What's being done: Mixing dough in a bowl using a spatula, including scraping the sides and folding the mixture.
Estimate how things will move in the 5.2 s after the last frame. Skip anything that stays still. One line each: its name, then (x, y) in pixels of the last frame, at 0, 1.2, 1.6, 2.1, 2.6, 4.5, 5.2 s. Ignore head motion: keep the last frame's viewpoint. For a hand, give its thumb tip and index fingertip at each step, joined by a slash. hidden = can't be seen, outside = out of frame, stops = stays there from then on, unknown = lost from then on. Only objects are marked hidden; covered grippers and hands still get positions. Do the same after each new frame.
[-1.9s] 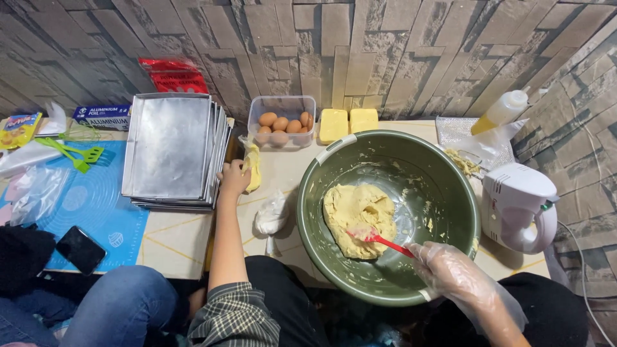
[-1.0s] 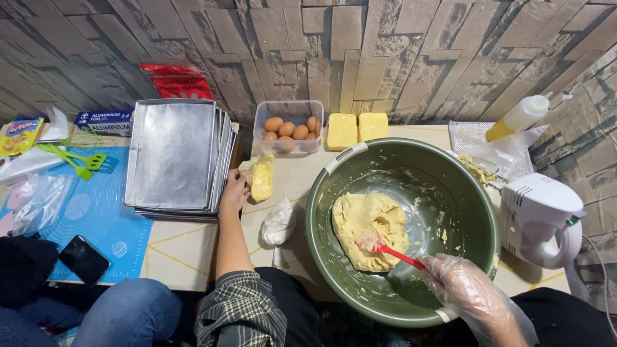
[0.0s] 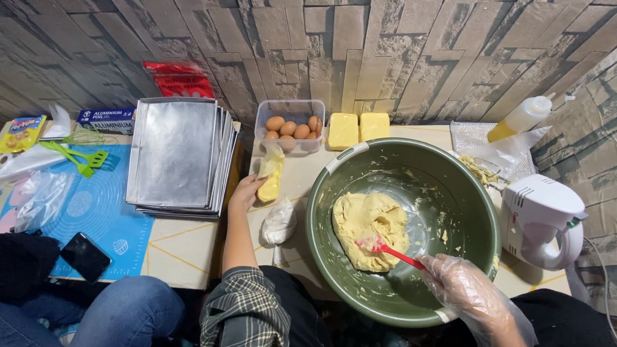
red spatula: (391, 252) hidden hidden (419, 260) (419, 260) (451, 242) (435, 240)
clear plastic bag of butter: (270, 174) (388, 228) (385, 219) (389, 205) (388, 202) (382, 203) (376, 201)
left hand: (267, 177)/(265, 175) (358, 193)/(377, 196) (349, 186)/(370, 189) (359, 214)/(341, 190) (378, 248)/(377, 206) (372, 230)/(366, 199) (361, 238)/(357, 218)
right hand: (425, 275)/(418, 258) (411, 251)/(394, 232) (424, 231)/(398, 230) (389, 243)/(388, 246) (401, 231)/(401, 221) (519, 272)/(472, 260) (495, 248)/(460, 250)

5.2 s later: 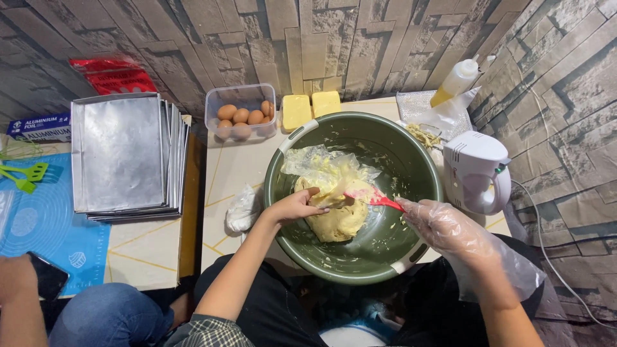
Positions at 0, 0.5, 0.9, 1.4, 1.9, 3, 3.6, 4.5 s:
red spatula: (386, 201) (379, 187) (394, 191) (362, 194) (367, 210) (324, 231) (369, 194) (336, 211)
clear plastic bag of butter: (328, 173) (321, 171) (272, 140) (232, 161) (240, 166) stops
lump of yellow dough: (335, 211) (335, 211) (335, 211) (326, 209) (330, 207) (322, 211) stops
left hand: (319, 211)/(316, 194) (332, 202)/(336, 181) (278, 166)/(274, 139) (224, 160)/(212, 157) (238, 171)/(227, 167) (279, 165)/(278, 161) (279, 163)/(279, 154) (279, 162)/(278, 154)
right hand: (437, 200)/(409, 208) (393, 211)/(390, 197) (413, 215)/(404, 205) (371, 210)/(368, 209) (375, 218)/(384, 231) (339, 239)/(354, 246) (391, 206)/(388, 207) (355, 226)/(347, 222)

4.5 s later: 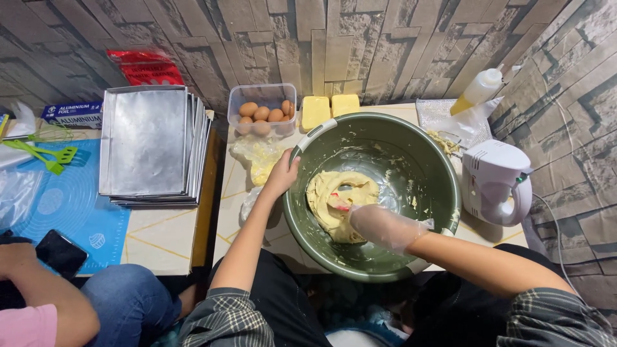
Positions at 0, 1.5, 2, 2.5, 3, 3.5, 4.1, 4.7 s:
red spatula: (349, 208) (337, 200) (358, 178) (390, 167) (354, 178) (341, 206) (378, 221) (362, 210)
large green mixing bowl: (371, 197) (371, 207) stops
left hand: (296, 157)/(296, 150) (308, 164)/(301, 148) stops
right hand: (367, 225)/(359, 221) (350, 205)/(355, 206) (366, 181)/(368, 182) (408, 179)/(400, 174) (364, 184)/(358, 179) (364, 220)/(355, 223) (382, 220)/(396, 232) (376, 216)/(385, 222)

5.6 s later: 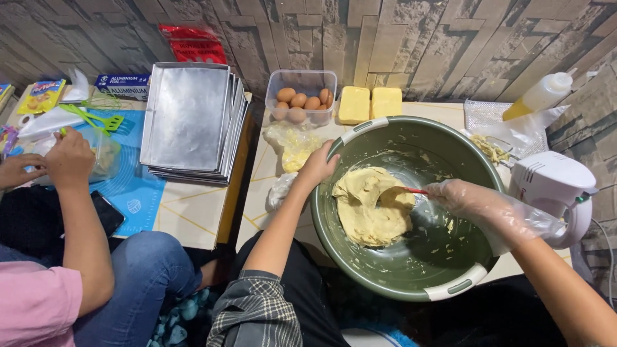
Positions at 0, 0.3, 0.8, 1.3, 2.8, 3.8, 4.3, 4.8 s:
red spatula: (413, 191) (424, 183) (390, 196) (385, 224) (379, 199) (427, 162) (388, 175) (376, 206)
right hand: (472, 202)/(433, 200) (498, 202)/(452, 197) (394, 195)/(415, 218) (383, 224)/(403, 243) (393, 207)/(401, 207) (444, 170)/(438, 163) (399, 180)/(393, 175) (418, 218)/(410, 211)

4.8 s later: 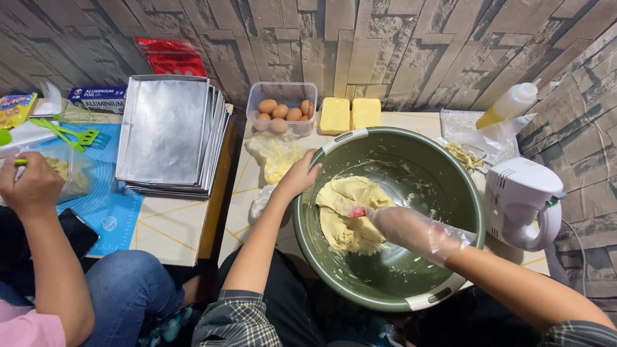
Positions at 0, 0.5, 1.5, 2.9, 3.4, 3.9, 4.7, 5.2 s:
red spatula: (361, 212) (407, 209) (358, 174) (403, 181) (372, 179) (345, 202) (376, 249) (394, 259)
lump of yellow dough: (352, 214) (356, 215) (356, 214) (357, 215) (357, 215) (352, 223) (359, 229) (359, 228)
right hand: (401, 222)/(393, 216) (425, 218)/(433, 216) (381, 180)/(374, 177) (461, 175)/(433, 187) (387, 184)/(380, 180) (369, 213)/(363, 210) (404, 260)/(402, 259) (429, 262)/(428, 262)

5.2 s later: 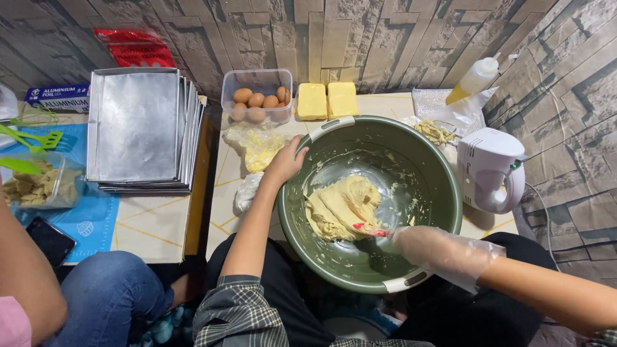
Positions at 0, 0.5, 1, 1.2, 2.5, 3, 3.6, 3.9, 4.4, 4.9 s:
red spatula: (377, 232) (385, 204) (368, 174) (366, 164) (346, 172) (350, 154) (398, 147) (394, 162) (400, 171) (381, 180)
large green mixing bowl: (369, 203) (364, 189) (362, 188) (363, 188) (361, 188) (368, 182) (367, 182) (376, 186) stops
lump of yellow dough: (342, 207) (338, 195) (337, 195) (338, 191) (334, 192) (339, 189) (339, 186) (347, 192) stops
left hand: (306, 149)/(306, 139) (295, 144)/(293, 135) (296, 145)/(292, 133) (296, 150)/(291, 133) (292, 149)/(289, 136) (295, 151)/(292, 136) (296, 153)/(289, 144) (303, 168)/(287, 164) (303, 145)/(302, 141) (302, 145)/(301, 141)
right hand: (409, 231)/(409, 232) (422, 193)/(422, 191) (394, 179)/(397, 187) (394, 167)/(396, 178) (363, 180)/(369, 183) (368, 161)/(372, 165) (419, 158)/(423, 170) (412, 171)/(414, 178) (415, 176)/(408, 172) (388, 190)/(383, 191)

